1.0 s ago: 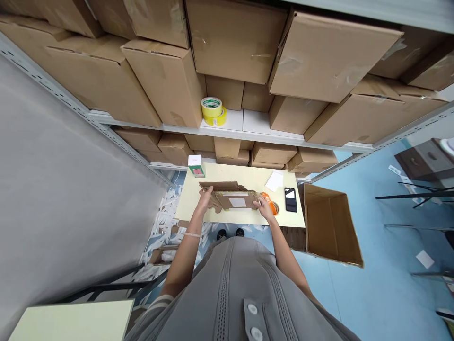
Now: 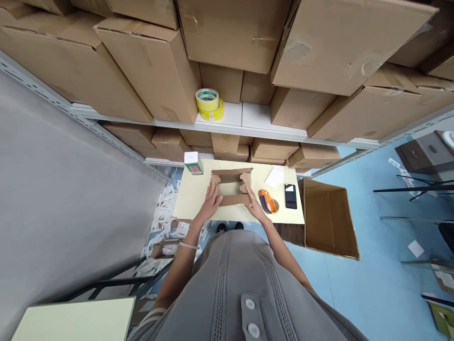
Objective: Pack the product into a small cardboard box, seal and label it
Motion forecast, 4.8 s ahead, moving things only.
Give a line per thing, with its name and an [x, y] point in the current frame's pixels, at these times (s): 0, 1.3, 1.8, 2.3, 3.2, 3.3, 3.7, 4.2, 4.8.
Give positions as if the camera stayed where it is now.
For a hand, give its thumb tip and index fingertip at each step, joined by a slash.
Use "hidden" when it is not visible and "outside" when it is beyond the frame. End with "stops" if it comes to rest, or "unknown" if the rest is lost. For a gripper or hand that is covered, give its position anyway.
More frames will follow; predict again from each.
small cardboard box: [231, 188] [230, 186] [230, 186] [232, 193] [217, 195] [216, 196] [224, 200] [231, 198] [230, 197]
left hand: [222, 198]/[219, 185] [215, 187]/[210, 172] [215, 186]/[215, 176] [216, 195]/[216, 185] [202, 194]/[202, 186] [200, 195]/[199, 187] [211, 196]/[210, 187] [234, 203]/[231, 189] [233, 204]/[233, 190]
right hand: [244, 203]/[247, 187] [249, 182]/[248, 172] [246, 184]/[249, 173] [248, 195]/[252, 183] [225, 200]/[232, 185] [223, 200]/[229, 184] [240, 199]/[242, 188] [246, 197]/[247, 187] [249, 198]/[250, 188]

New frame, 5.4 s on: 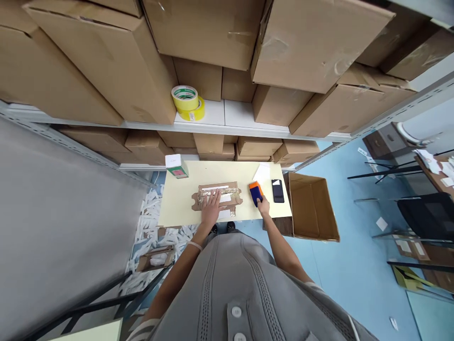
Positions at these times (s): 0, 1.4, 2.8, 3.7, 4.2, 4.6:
orange and blue tape dispenser: [256, 193] [226, 190] [214, 194] [220, 192] [259, 188] [249, 188]
right hand: [257, 199]/[257, 198] [231, 178]/[242, 184] [219, 181]/[229, 190] [223, 182]/[230, 191] [266, 179]/[271, 186] [252, 178]/[256, 182]

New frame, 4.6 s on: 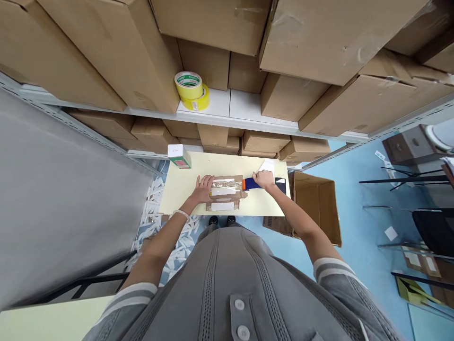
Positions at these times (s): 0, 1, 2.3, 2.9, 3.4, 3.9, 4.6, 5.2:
small cardboard box: [226, 191] [226, 192] [223, 190] [223, 191] [223, 191] [224, 180] [220, 187] [220, 187]
orange and blue tape dispenser: [250, 184] [260, 196] stops
left hand: [217, 200]/[213, 177] [218, 201]/[214, 176] [207, 183]/[203, 178] [208, 182]/[206, 184] [209, 181]/[208, 183] [183, 178]/[199, 176] [196, 186]/[203, 185] [206, 197]/[192, 184]
right hand: [254, 174]/[258, 178] [258, 203]/[260, 201] [239, 182]/[240, 182] [238, 182]/[240, 185] [237, 181]/[239, 184] [263, 181]/[247, 183] [247, 187]/[238, 187] [245, 188]/[243, 186]

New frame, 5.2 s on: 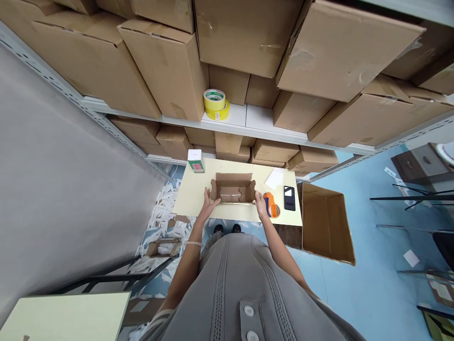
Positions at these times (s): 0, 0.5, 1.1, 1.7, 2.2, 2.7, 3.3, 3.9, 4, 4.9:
small cardboard box: [233, 190] [233, 191] [230, 194] [166, 288] outside outside outside outside outside outside
left hand: [220, 198]/[207, 186] [220, 207]/[212, 192] [219, 213]/[208, 194] [186, 323]/outside outside outside unknown
right hand: [257, 192]/[254, 191] [250, 200]/[253, 192] [243, 206]/[251, 191] [196, 268]/[182, 240] outside outside outside outside outside outside

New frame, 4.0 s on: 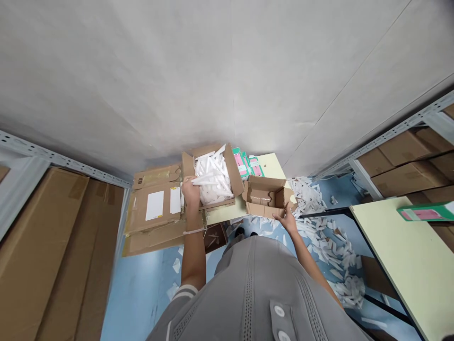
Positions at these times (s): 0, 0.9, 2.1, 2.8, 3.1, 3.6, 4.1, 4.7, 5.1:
handful of white paper strips: [205, 180] hidden [260, 198] [272, 199] hidden hidden hidden hidden hidden
handful of white paper strips: hidden hidden [204, 178] [260, 190] [262, 194] hidden hidden hidden hidden
handful of white paper strips: hidden hidden hidden hidden hidden hidden [223, 189] [255, 182] [266, 192]

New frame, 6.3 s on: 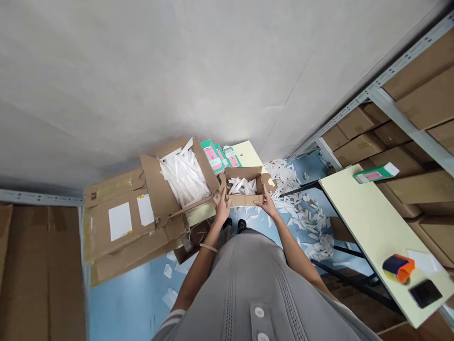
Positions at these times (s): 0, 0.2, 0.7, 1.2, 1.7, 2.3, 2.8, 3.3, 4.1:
small cardboard box: [244, 187] [242, 186] [297, 198] [376, 223] [403, 215] [400, 212] [399, 212] [397, 213] [414, 212]
green and white product box: [376, 173] [376, 173] [376, 173] [376, 173] [376, 173] [376, 173] [376, 173] [377, 168] [390, 169]
left hand: [229, 201]/[225, 190] [229, 199]/[227, 189] [284, 210]/[274, 194] unknown
right hand: [255, 201]/[263, 184] [255, 200]/[262, 185] [312, 216]/[322, 204] [383, 242]/[397, 243] [398, 229]/[422, 239] [398, 226]/[420, 237] [397, 224]/[423, 230] [398, 224]/[421, 229] [421, 221]/[428, 221]

